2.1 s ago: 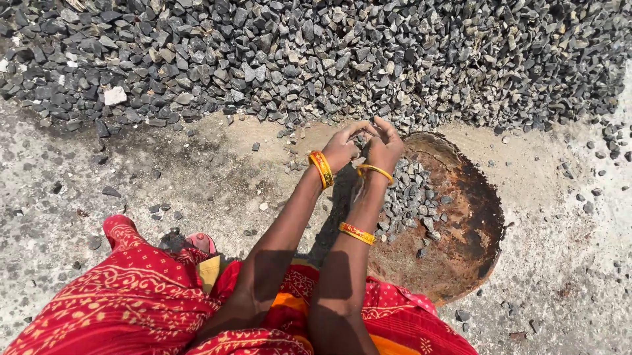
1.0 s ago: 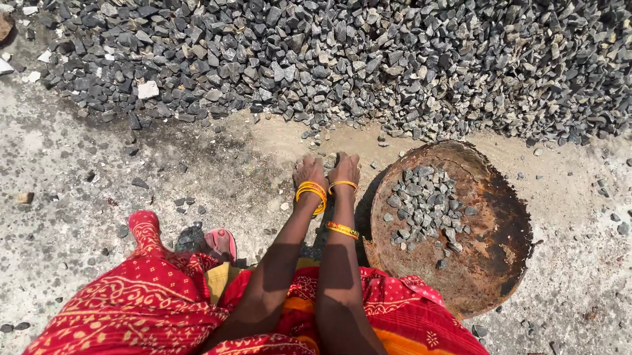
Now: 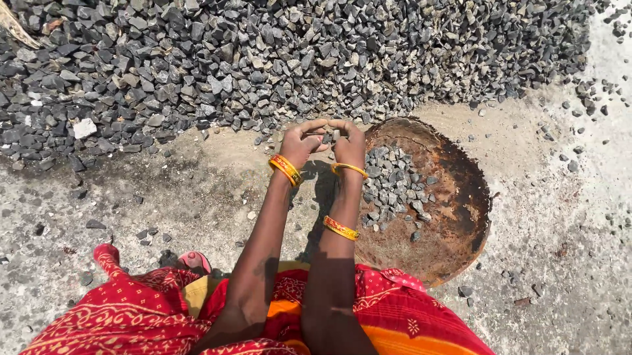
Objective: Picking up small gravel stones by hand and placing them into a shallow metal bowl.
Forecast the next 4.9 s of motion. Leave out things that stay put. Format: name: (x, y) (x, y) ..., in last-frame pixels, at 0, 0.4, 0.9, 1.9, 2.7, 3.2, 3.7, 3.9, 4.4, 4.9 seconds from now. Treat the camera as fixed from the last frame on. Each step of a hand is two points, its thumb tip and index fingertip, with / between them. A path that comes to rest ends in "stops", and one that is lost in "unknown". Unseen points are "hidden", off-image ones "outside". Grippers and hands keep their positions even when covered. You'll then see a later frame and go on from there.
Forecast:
handful of grey gravel: hidden hidden hidden hidden hidden hidden (249, 150) (237, 159) (251, 168) (282, 155)
left hand: (317, 139)/(322, 124) (331, 152)/(336, 146) (263, 140)/(266, 131) (290, 147)/(291, 145) (286, 142)/(289, 139) (230, 115)/(211, 101) (254, 171)/(251, 157) (243, 178)/(240, 162) (249, 171)/(250, 161) (272, 149)/(282, 141)
right hand: (337, 132)/(331, 123) (338, 135)/(345, 118) (265, 151)/(271, 138) (239, 166)/(243, 157) (253, 168)/(256, 159) (274, 161)/(283, 147) (254, 168)/(262, 142) (241, 174)/(242, 156) (260, 162)/(259, 158) (297, 146)/(291, 141)

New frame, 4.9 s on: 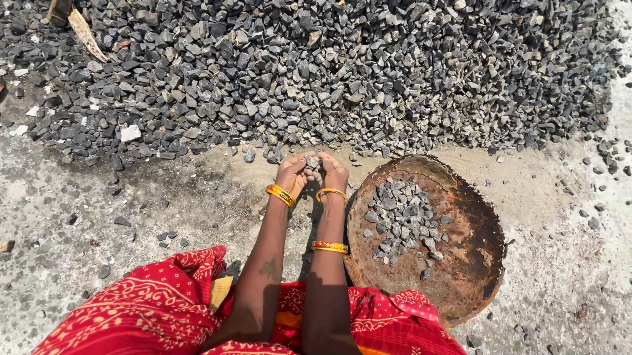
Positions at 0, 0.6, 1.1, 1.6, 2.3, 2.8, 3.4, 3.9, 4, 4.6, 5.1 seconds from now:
handful of grey gravel: (312, 165) (390, 174) hidden hidden hidden hidden hidden hidden hidden hidden hidden
handful of grey gravel: hidden hidden hidden hidden (304, 167) (306, 171) (311, 168) (322, 156) (333, 151) (388, 168) hidden
left hand: (304, 158)/(313, 152) (389, 173)/(396, 162) (339, 145)/(332, 137) (286, 154)/(276, 131) (270, 162)/(267, 142) (296, 176)/(302, 162) (310, 172)/(311, 159) (318, 159)/(321, 147) (327, 155)/(331, 140) (381, 174)/(388, 159) (285, 175)/(282, 173)
right hand: (326, 158)/(321, 153) (401, 158)/(399, 152) (375, 143)/(379, 137) (319, 167)/(328, 159) (320, 173)/(326, 163) (315, 174)/(315, 164) (316, 175)/(315, 160) (327, 165)/(327, 151) (338, 158)/(339, 144) (406, 142)/(408, 134) (321, 173)/(319, 164)

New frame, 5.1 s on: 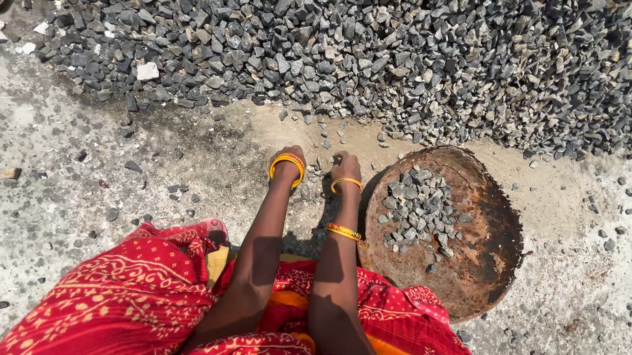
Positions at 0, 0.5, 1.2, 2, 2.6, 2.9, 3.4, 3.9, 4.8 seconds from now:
handful of grey gravel: (317, 168) (324, 165) (332, 155) (398, 163) hidden hidden hidden hidden hidden
handful of grey gravel: hidden hidden hidden hidden hidden hidden (314, 172) (309, 154) (326, 157)
left hand: (297, 159)/(294, 156) (314, 162)/(320, 156) (324, 150)/(333, 144) (389, 164)/(403, 152) (347, 143)/(349, 133) (322, 156)/(330, 138) (299, 147)/(293, 145) (312, 143)/(306, 142) (319, 156)/(326, 144)
right hand: (337, 165)/(336, 155) (335, 168)/(328, 156) (338, 160)/(339, 146) (411, 161)/(413, 141) (369, 134)/(372, 125) (331, 166)/(339, 162) (322, 158)/(323, 159) (304, 166)/(306, 159) (328, 164)/(332, 149)

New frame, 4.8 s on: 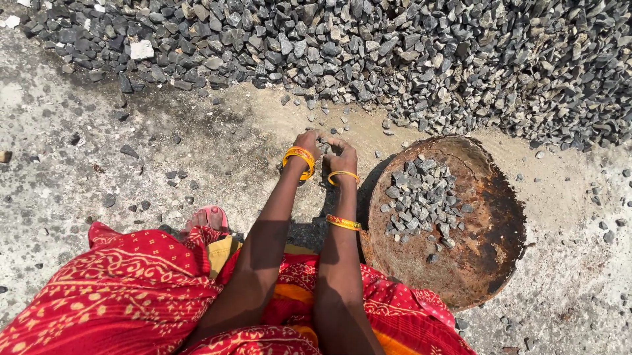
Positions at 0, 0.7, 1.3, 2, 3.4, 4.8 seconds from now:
handful of grey gravel: (324, 148) (328, 141) (387, 141) (410, 125) hidden hidden
handful of grey gravel: hidden hidden hidden hidden (307, 109) (331, 141)
left hand: (317, 147)/(324, 134) (316, 140)/(328, 130) (375, 144)/(391, 129) (403, 129)/(409, 111) (297, 120)/(301, 94) (334, 116)/(330, 121)
right hand: (326, 155)/(330, 140) (338, 136)/(333, 131) (400, 132)/(399, 126) (425, 121)/(437, 114) (305, 120)/(314, 96) (333, 142)/(331, 124)

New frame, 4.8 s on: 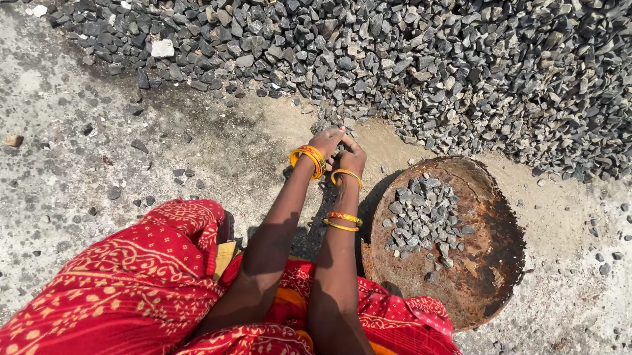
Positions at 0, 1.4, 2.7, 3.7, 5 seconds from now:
handful of grey gravel: (338, 151) (448, 201) hidden hidden hidden
handful of grey gravel: hidden hidden (331, 146) (461, 182) hidden
handful of grey gravel: hidden hidden hidden (329, 137) (342, 133)
left hand: (343, 127)/(338, 132) (451, 213)/(457, 191) (336, 120)/(338, 134) (450, 169)/(466, 162) (347, 114)/(345, 117)
right hand: (340, 153)/(340, 134) (500, 180)/(517, 167) (339, 147)/(335, 131) (483, 165)/(486, 162) (346, 144)/(349, 133)

